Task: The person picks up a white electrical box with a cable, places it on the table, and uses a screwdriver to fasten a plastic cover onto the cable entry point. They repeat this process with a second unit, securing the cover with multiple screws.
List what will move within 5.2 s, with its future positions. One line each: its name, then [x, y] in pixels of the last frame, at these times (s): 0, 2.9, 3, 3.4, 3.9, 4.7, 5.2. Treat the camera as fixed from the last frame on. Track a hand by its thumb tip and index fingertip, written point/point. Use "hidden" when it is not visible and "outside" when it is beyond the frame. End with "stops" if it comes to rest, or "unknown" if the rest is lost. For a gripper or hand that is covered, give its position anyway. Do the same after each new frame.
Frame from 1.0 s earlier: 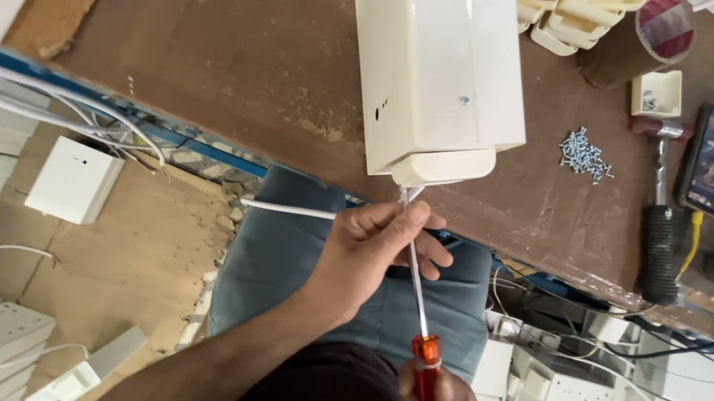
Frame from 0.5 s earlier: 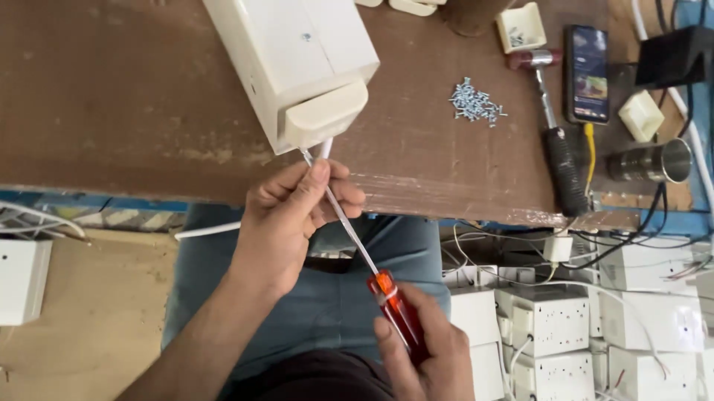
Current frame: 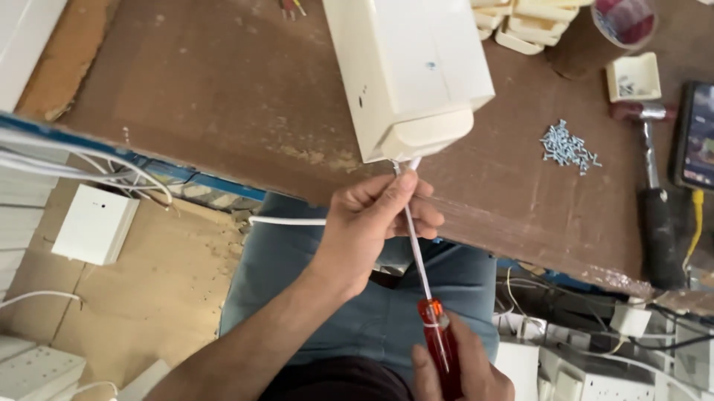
red-handled screwdriver: [426, 290] [407, 275] [407, 275] [402, 274] [412, 272] [406, 271] [404, 273]
left hand: [403, 178]/[426, 193] [390, 169]/[415, 182] [391, 169]/[415, 182] [386, 160]/[411, 173] [388, 169]/[416, 182] [390, 168]/[416, 182] [387, 162]/[413, 177]
right hand: [429, 347]/[436, 314] [415, 329]/[399, 306] [414, 328]/[395, 307] [433, 327]/[393, 317] [445, 328]/[403, 327] [428, 333]/[428, 313] [449, 332]/[410, 318]

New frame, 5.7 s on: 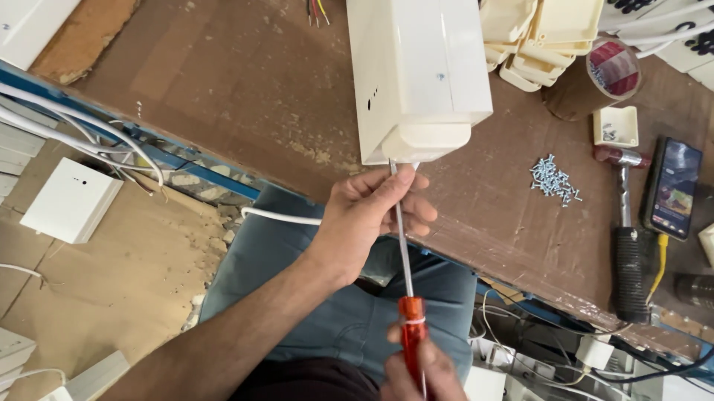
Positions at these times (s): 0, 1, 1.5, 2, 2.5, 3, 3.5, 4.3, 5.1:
red-handled screwdriver: [408, 283] [410, 301] [473, 286] [485, 284] [470, 283] [475, 280] [476, 279] [457, 285] [460, 279]
left hand: [401, 173]/[423, 188] [415, 193]/[440, 207] [473, 165]/[505, 185] [467, 175]/[505, 198] [465, 179]/[486, 200] [460, 182]/[483, 194] [461, 181]/[473, 195] [448, 174]/[474, 161] [453, 170]/[475, 169]

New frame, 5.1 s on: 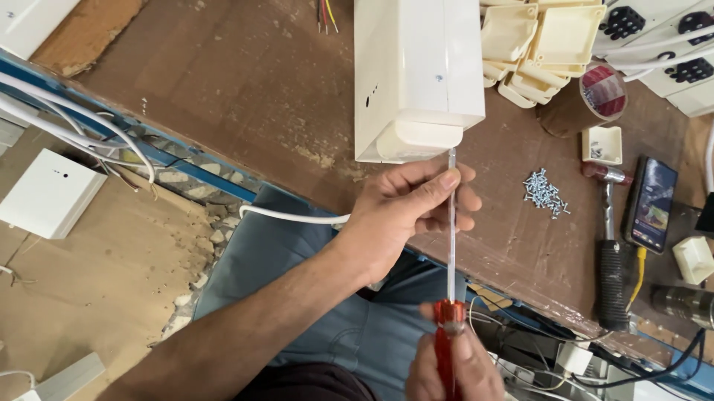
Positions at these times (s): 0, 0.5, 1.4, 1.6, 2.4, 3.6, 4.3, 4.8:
red-handled screwdriver: [451, 285] [449, 287] [443, 287] [443, 285] [441, 280] [406, 309] [423, 302] [438, 296]
left hand: [447, 178]/[468, 178] [449, 180]/[465, 179] [441, 175]/[460, 179] [439, 175]/[460, 178] [433, 171]/[455, 178] [465, 169]/[471, 124] [463, 155]/[468, 110] [456, 158]/[468, 114]
right hand: [470, 340]/[428, 311] [459, 343]/[436, 301] [430, 340]/[458, 304] [434, 332]/[464, 299] [435, 331]/[446, 298] [430, 340]/[416, 322] unknown

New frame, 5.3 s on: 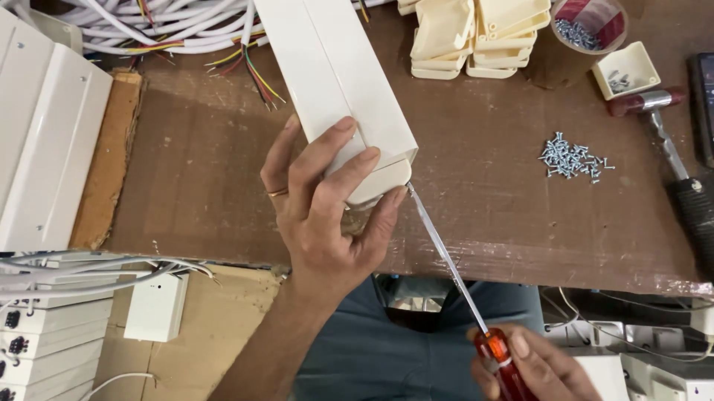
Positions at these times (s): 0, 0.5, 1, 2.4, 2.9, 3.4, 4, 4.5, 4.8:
red-handled screwdriver: [475, 314] [474, 308] [457, 323] [453, 321] [449, 317] [448, 315] [440, 317] [441, 311] [444, 308]
left hand: [403, 184]/[370, 156] [393, 200]/[367, 173] [400, 237]/[426, 235] [401, 219]/[417, 221] [396, 212]/[411, 212] [396, 212]/[409, 213] [399, 208]/[409, 211] [389, 205]/[402, 207] [390, 203]/[403, 204]
right hand: [517, 336]/[490, 334] [481, 344]/[511, 329] [464, 351]/[489, 342] [478, 371]/[484, 328] [467, 359]/[475, 321] [469, 358]/[491, 325] [480, 352]/[438, 331] [453, 357]/[484, 324] [472, 359]/[465, 321]

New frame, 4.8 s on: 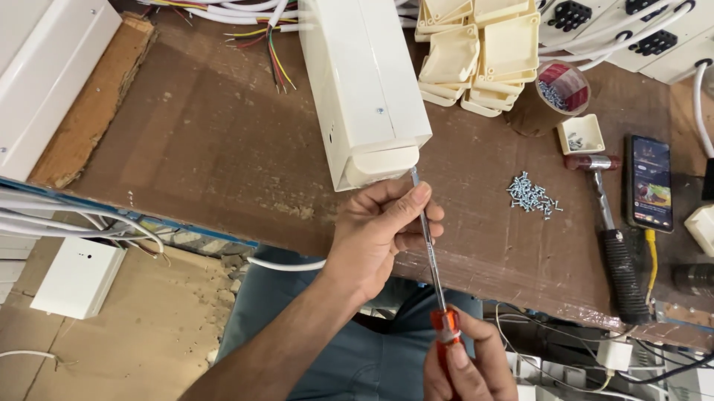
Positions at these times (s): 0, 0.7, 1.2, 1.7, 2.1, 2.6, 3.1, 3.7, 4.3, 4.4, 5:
red-handled screwdriver: [441, 296] [442, 292] [442, 286] [438, 293] [438, 295] [449, 290] [445, 285] [456, 280] [445, 283] stops
left hand: [417, 192]/[426, 196] [415, 191]/[434, 192] [414, 189]/[433, 192] [413, 193]/[426, 193] [418, 194]/[430, 196] [419, 187]/[432, 189] [416, 181]/[427, 184] [423, 178]/[434, 182] [420, 178]/[429, 181] stops
right hand: [454, 349]/[448, 317] [453, 336]/[450, 310] [471, 325]/[432, 302] [426, 355]/[461, 314] [433, 361]/[452, 327] [474, 357]/[443, 343] [442, 362]/[457, 334] [499, 346]/[455, 344] [466, 350]/[446, 345] [463, 351]/[449, 345] [472, 345]/[432, 339]

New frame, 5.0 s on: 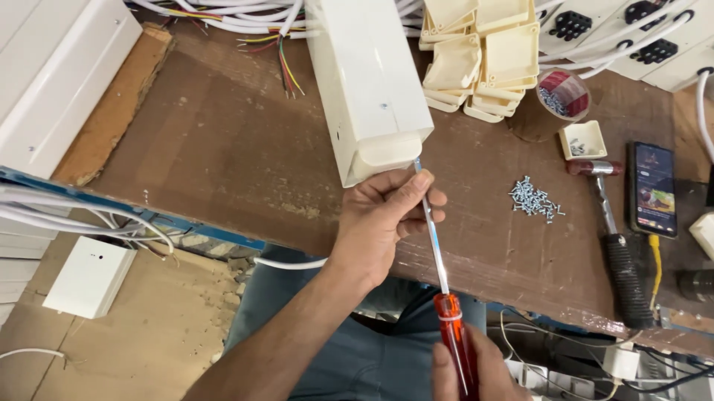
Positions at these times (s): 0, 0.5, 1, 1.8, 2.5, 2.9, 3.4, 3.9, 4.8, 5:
red-handled screwdriver: [444, 284] [446, 281] [442, 283] [442, 283] [460, 275] [444, 279] [450, 279] [445, 281] [446, 294] [447, 295]
left hand: [417, 178]/[426, 182] [418, 175]/[425, 180] [416, 177]/[424, 181] [416, 176]/[424, 178] [409, 175]/[428, 173] [411, 174]/[426, 176] [407, 173]/[425, 178] [413, 174]/[424, 182] [427, 181]/[442, 197] [429, 181]/[442, 197]
right hand: [470, 346]/[431, 340] [484, 335]/[448, 352] [473, 343]/[434, 345] [447, 343]/[441, 344] [464, 321]/[491, 303] [449, 332]/[437, 329] [449, 331]/[472, 302] [479, 331]/[429, 317] [454, 339]/[435, 340] [464, 343]/[435, 346]

